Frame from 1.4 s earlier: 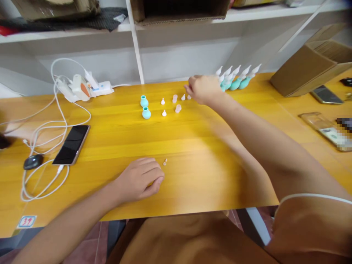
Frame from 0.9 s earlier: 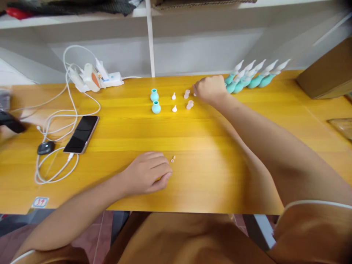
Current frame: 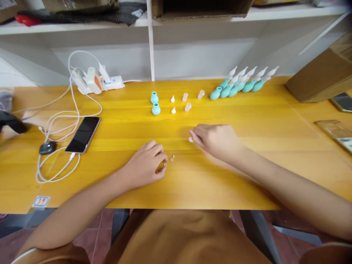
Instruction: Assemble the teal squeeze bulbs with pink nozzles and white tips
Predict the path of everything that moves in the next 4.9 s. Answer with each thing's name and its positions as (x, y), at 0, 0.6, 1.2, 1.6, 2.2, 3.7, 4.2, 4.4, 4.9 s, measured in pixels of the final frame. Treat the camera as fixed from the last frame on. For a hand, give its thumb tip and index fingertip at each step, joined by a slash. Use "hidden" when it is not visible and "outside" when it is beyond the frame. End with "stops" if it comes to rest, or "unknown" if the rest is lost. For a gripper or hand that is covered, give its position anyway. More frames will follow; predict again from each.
white pointed tip: (191, 139) (186, 151) (181, 165) (182, 162) (183, 162) (188, 143) (191, 142) stops
translucent pink nozzle: (188, 107) (188, 107) (188, 107) (188, 107) (188, 107) (188, 107) (188, 107) (188, 107) (195, 123)
left hand: (163, 165)/(165, 164) (168, 161)/(168, 162) (177, 168)/(177, 167) (176, 169)/(177, 165) (173, 166)/(178, 165) (164, 158)/(168, 156) (169, 163)/(173, 164) (169, 163)/(173, 160) (168, 161)/(176, 159)
right hand: (191, 132)/(199, 139) (185, 143)/(192, 157) (181, 154)/(185, 171) (181, 153)/(185, 171) (181, 153)/(185, 170) (187, 138)/(191, 141) (197, 121)/(194, 111) (188, 111)/(188, 100) (189, 122)/(187, 120)

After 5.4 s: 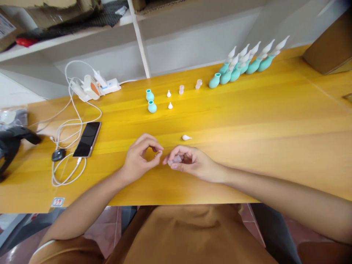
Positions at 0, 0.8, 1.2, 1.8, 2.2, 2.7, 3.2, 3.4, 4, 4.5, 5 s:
white pointed tip: (186, 137) (186, 137) (186, 137) (186, 137) (186, 137) (186, 137) (186, 137) (186, 137) (175, 156) stops
translucent pink nozzle: (176, 160) (172, 161) (171, 163) (173, 157) (173, 158) (172, 159) (160, 153) (160, 153) (164, 156) (165, 157) (165, 159)
left hand: (161, 152)/(161, 151) (168, 164)/(166, 164) (169, 166)/(165, 163) (167, 164)/(170, 158) (170, 165)/(171, 158) (169, 167)/(168, 155) (159, 158)/(165, 148) (161, 156)/(166, 148) (166, 161)/(167, 148) (167, 162)/(167, 149) (167, 165)/(166, 148)
right hand: (170, 165)/(170, 161) (172, 169)/(171, 159) (172, 171)/(171, 160) (174, 165)/(175, 153) (174, 166)/(175, 155) (172, 168)/(172, 157) (189, 138)/(184, 135) (189, 141)/(185, 133) (177, 161)/(174, 158) stops

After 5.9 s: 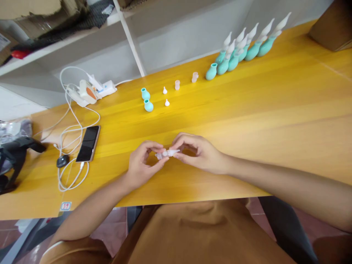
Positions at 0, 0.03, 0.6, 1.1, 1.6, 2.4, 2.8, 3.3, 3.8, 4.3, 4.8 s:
white pointed tip: (172, 153) (172, 152) (180, 143) (185, 128) (185, 128) (181, 146) (179, 152) (178, 158) (180, 150) (178, 149) (178, 152)
translucent pink nozzle: (162, 154) (162, 154) (171, 145) (176, 128) (176, 128) (172, 147) (171, 152) (171, 157) (172, 154) stops
teal squeeze bulb: (149, 106) (149, 106) (149, 106) (147, 104) (150, 120) (161, 155) (161, 156) (164, 159) (162, 158) stops
left hand: (166, 159)/(161, 148) (166, 158)/(161, 148) (158, 156)/(159, 143) (149, 119)/(150, 107) (148, 122)/(148, 116) (165, 155)/(164, 146) (170, 158)/(168, 149) (173, 162)/(165, 155) (175, 161)/(168, 148) (174, 157)/(165, 144) (173, 159)/(167, 143)
right hand: (174, 156)/(173, 153) (175, 155)/(173, 151) (182, 134)/(189, 149) (191, 119)/(197, 136) (190, 119)/(196, 136) (183, 139)/(192, 152) (180, 152)/(191, 160) (179, 162)/(189, 164) (178, 146)/(191, 156) (178, 144)/(187, 156) (177, 149)/(191, 158)

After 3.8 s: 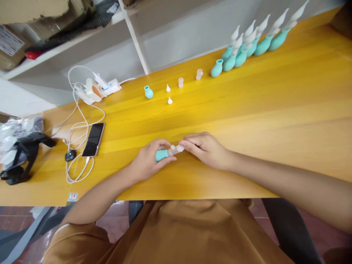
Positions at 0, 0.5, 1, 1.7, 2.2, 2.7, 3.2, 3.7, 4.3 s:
left hand: (176, 159)/(169, 146) (175, 155)/(166, 142) (174, 157)/(168, 141) (174, 162)/(170, 144) (175, 158)/(165, 142) (170, 159)/(169, 151) (170, 158)/(164, 149) stops
right hand: (179, 143)/(192, 154) (178, 141)/(188, 154) (177, 146)/(191, 156) (177, 150)/(192, 158) (178, 146)/(193, 155) (179, 150)/(196, 156) (178, 148)/(196, 155) (178, 149)/(193, 156) (177, 152)/(190, 161)

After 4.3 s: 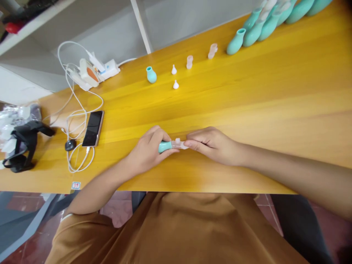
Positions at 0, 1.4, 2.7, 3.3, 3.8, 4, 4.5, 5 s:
white pointed tip: (184, 145) hidden (264, 50) hidden hidden hidden hidden hidden
translucent pink nozzle: (177, 144) (182, 150) (251, 65) hidden hidden hidden hidden hidden
teal squeeze bulb: (164, 147) (168, 151) (231, 88) outside hidden hidden hidden hidden
left hand: (178, 149)/(168, 143) (184, 157)/(175, 149) (162, 141)/(173, 137) (167, 139)/(173, 144) (166, 142)/(171, 147) (167, 143)/(171, 148) (168, 143)/(171, 149) (158, 138)/(167, 136)
right hand: (183, 143)/(197, 153) (183, 156)/(196, 158) (261, 40)/(282, 53) outside outside outside outside outside

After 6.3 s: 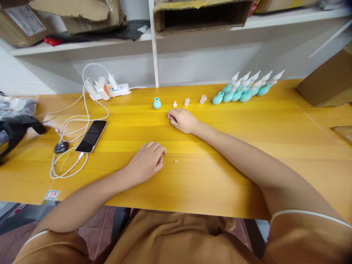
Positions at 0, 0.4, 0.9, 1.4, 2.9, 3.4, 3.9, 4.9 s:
white pointed tip: hidden hidden (190, 143) (193, 159) (179, 156) (180, 154) (182, 152) (181, 155)
left hand: (159, 157)/(164, 157) (161, 158)/(169, 156) (168, 157)/(169, 158) (172, 162)/(171, 159) (174, 163)/(178, 159) (170, 162)/(179, 156) (168, 161)/(182, 155) (165, 160)/(179, 156)
right hand: (171, 119)/(169, 120) (174, 121)/(171, 120) (187, 129)/(184, 141) (190, 140)/(189, 158) (181, 157)/(178, 157) (183, 154)/(180, 154) stops

